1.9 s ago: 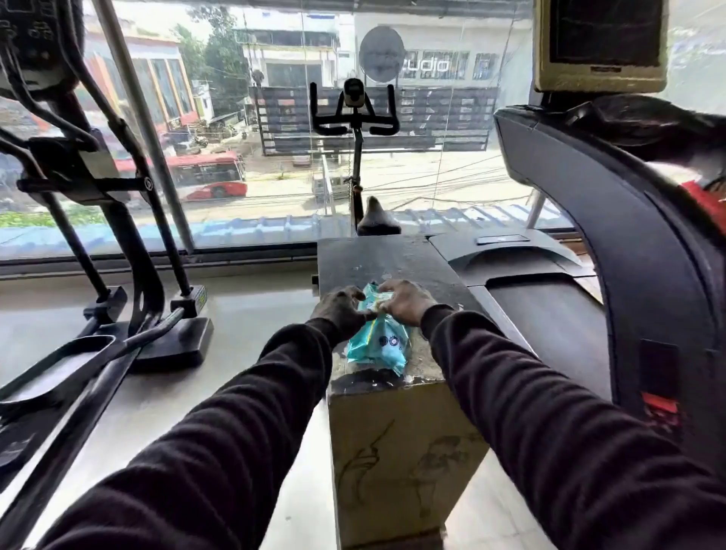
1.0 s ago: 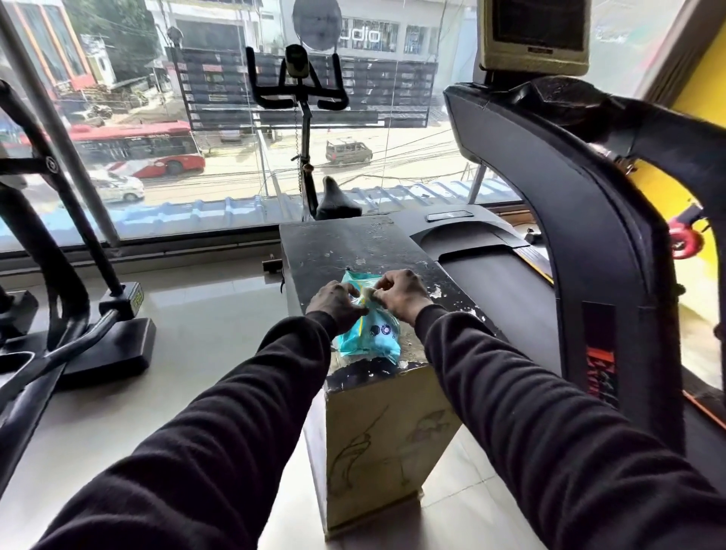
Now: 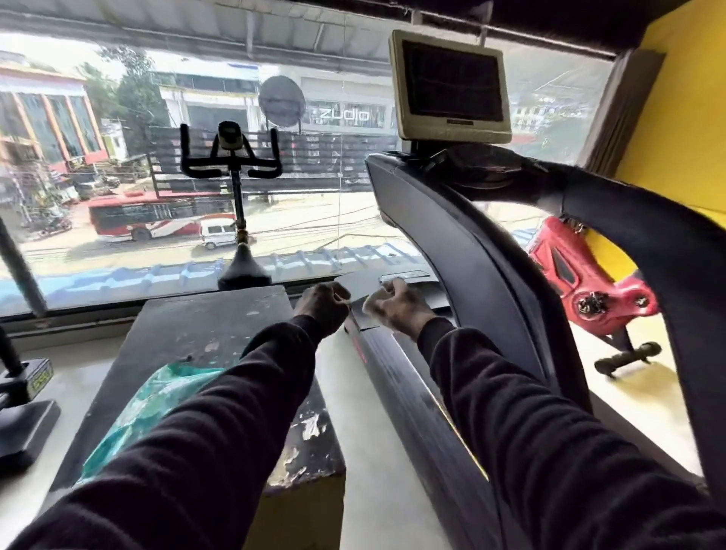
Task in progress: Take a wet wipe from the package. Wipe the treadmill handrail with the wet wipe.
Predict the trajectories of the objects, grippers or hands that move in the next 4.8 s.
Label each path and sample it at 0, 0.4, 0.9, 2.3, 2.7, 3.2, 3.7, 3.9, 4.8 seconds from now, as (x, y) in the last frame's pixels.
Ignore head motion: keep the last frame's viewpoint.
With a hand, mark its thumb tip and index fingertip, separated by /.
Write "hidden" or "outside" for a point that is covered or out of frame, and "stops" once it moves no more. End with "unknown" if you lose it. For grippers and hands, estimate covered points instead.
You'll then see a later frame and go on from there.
white wet wipe: (373, 304) (396, 249) (394, 211) (364, 148) (376, 146) (387, 147) (387, 153) (388, 156) (375, 160)
left hand: (348, 304)/(353, 305) (371, 258)/(374, 258) (378, 218)/(380, 218) (352, 158)/(352, 159) (368, 156)/(368, 157) (380, 158)/(379, 158) (386, 161)/(385, 161) (388, 160)/(389, 160) (387, 161)/(392, 159)
right hand: (375, 301)/(378, 295) (399, 246)/(402, 248) (397, 207)/(398, 210) (362, 145)/(363, 145) (375, 143)/(376, 142) (387, 146)/(387, 148) (386, 154)/(389, 155) (386, 156)/(390, 158) (375, 158)/(377, 159)

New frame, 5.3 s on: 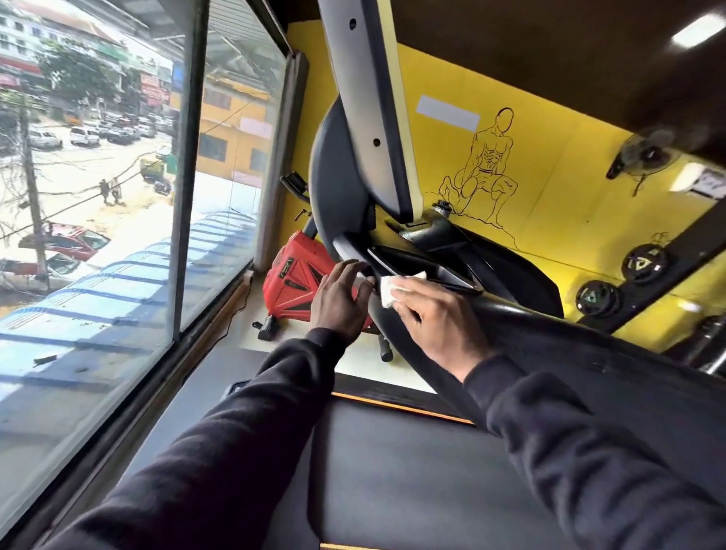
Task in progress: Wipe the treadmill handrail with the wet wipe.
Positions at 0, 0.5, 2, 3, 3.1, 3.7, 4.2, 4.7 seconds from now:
white wet wipe: (397, 288) (459, 317) (484, 325) (510, 340) (541, 346) (565, 348) (624, 358) (578, 344)
left hand: (370, 279)/(369, 271) (391, 319)/(390, 293) (435, 350)/(438, 311) (465, 353)/(463, 314) (477, 363)/(477, 321) (524, 387)/(528, 335) (536, 395)/(547, 337) (535, 393)/(540, 340)
right hand: (398, 299)/(391, 293) (476, 335)/(466, 317) (494, 335)/(487, 316) (512, 350)/(504, 335) (549, 356)/(540, 338) (557, 368)/(553, 348) (600, 369)/(607, 342) (555, 371)/(563, 341)

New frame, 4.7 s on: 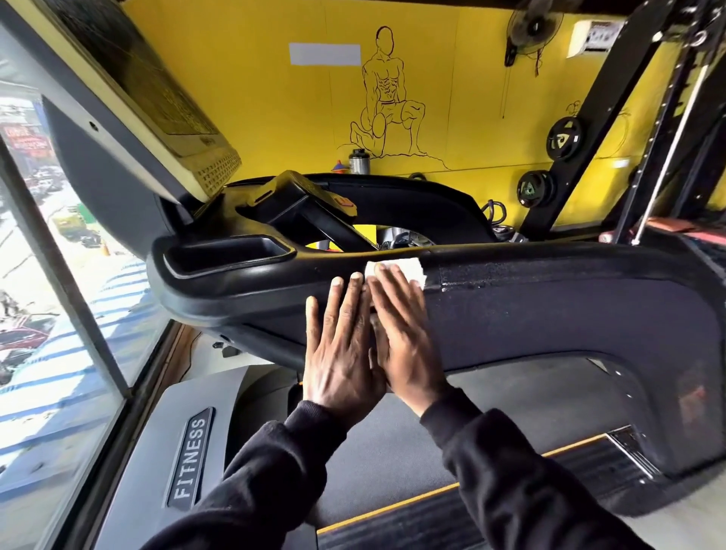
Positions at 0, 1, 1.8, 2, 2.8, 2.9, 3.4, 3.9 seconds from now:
white wet wipe: (397, 273) (263, 290) (435, 283) (441, 273) (536, 272) (538, 264) (545, 268) (615, 262)
left hand: (369, 344)/(355, 286) (257, 368)/(220, 313) (378, 349)/(373, 289) (418, 339)/(407, 284) (466, 340)/(467, 274) (478, 339)/(479, 274) (521, 330)/(516, 272) (555, 328)/(550, 271)
right hand: (384, 311)/(381, 276) (259, 337)/(245, 300) (427, 308)/(426, 275) (431, 309)/(430, 276) (523, 287)/(522, 267) (518, 279)/(519, 261) (545, 290)/(545, 265) (598, 278)/(598, 257)

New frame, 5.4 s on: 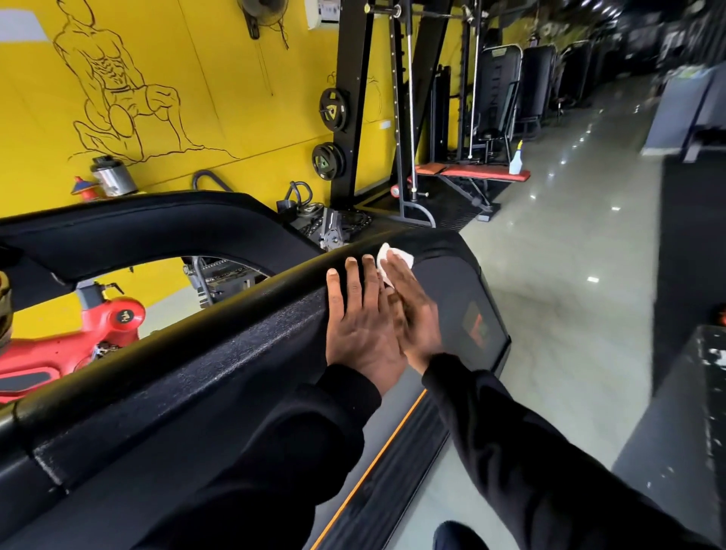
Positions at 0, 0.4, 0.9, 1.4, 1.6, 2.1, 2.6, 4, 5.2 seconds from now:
white wet wipe: (395, 261) (426, 242) (434, 241) (450, 235) (450, 229) (465, 243) (469, 244) (470, 278) (458, 308)
left hand: (399, 317)/(379, 263) (429, 295)/(399, 254) (430, 283)/(410, 244) (445, 283)/(424, 243) (450, 280)/(429, 243) (457, 281)/(436, 243) (461, 286)/(449, 246) (460, 296)/(455, 254) (447, 307)/(449, 255)
right hand: (392, 283)/(387, 257) (425, 260)/(419, 239) (427, 269)/(426, 243) (450, 252)/(444, 231) (447, 250)/(439, 230) (459, 262)/(457, 242) (462, 267)/(462, 248) (465, 296)/(471, 276) (455, 332)/(461, 304)

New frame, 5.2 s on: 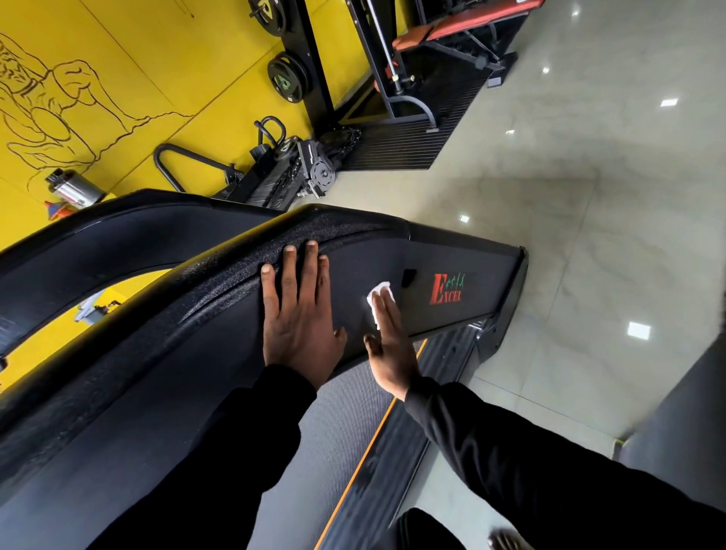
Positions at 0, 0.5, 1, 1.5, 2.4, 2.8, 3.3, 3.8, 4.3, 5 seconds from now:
white wet wipe: (380, 299) (385, 328) (381, 329) (373, 288) (351, 258) (336, 273) (342, 299) (349, 320) (334, 355) (336, 329)
left hand: (331, 330)/(308, 257) (317, 340)/(299, 267) (315, 339)/(294, 269) (326, 330)/(291, 271) (286, 363)/(245, 291) (287, 361)/(228, 286) (281, 366)/(230, 287) (279, 366)/(232, 287) (279, 373)/(228, 294) (252, 390)/(187, 311)
right hand: (380, 334)/(382, 293) (372, 359)/(383, 321) (357, 352)/(374, 321) (350, 321)/(365, 287) (334, 304)/(344, 256) (333, 317)/(336, 266) (338, 339)/(340, 290) (338, 359)/(350, 314) (309, 391)/(334, 346) (310, 366)/(328, 318)

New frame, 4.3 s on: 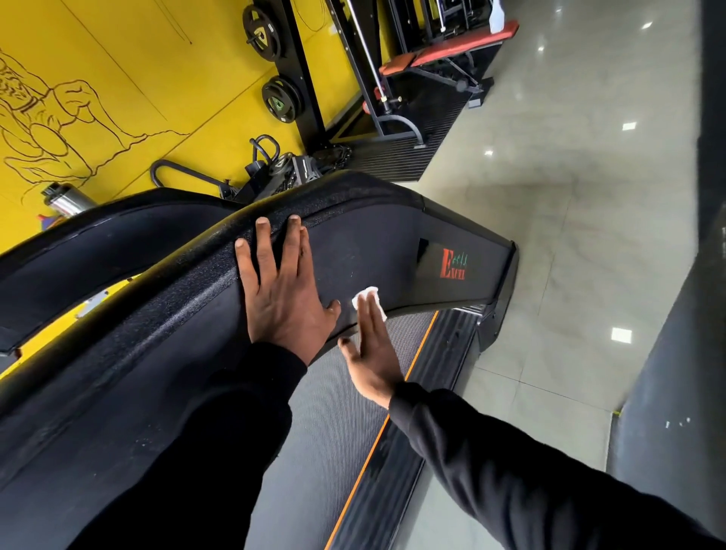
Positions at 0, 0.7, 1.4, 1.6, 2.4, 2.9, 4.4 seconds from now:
white wet wipe: (368, 302) (370, 275) (358, 223) (327, 241) (356, 272) (337, 304) (284, 284)
left hand: (328, 304)/(289, 228) (308, 316)/(259, 238) (304, 323)/(256, 241) (299, 329)/(248, 253) (278, 344)/(223, 262) (272, 342)/(224, 261) (248, 377)/(169, 294)
right hand: (346, 334)/(366, 295) (349, 307)/(362, 268) (343, 257)/(352, 211) (323, 297)/(318, 240) (346, 316)/(351, 264) (339, 345)/(343, 296) (288, 344)/(280, 281)

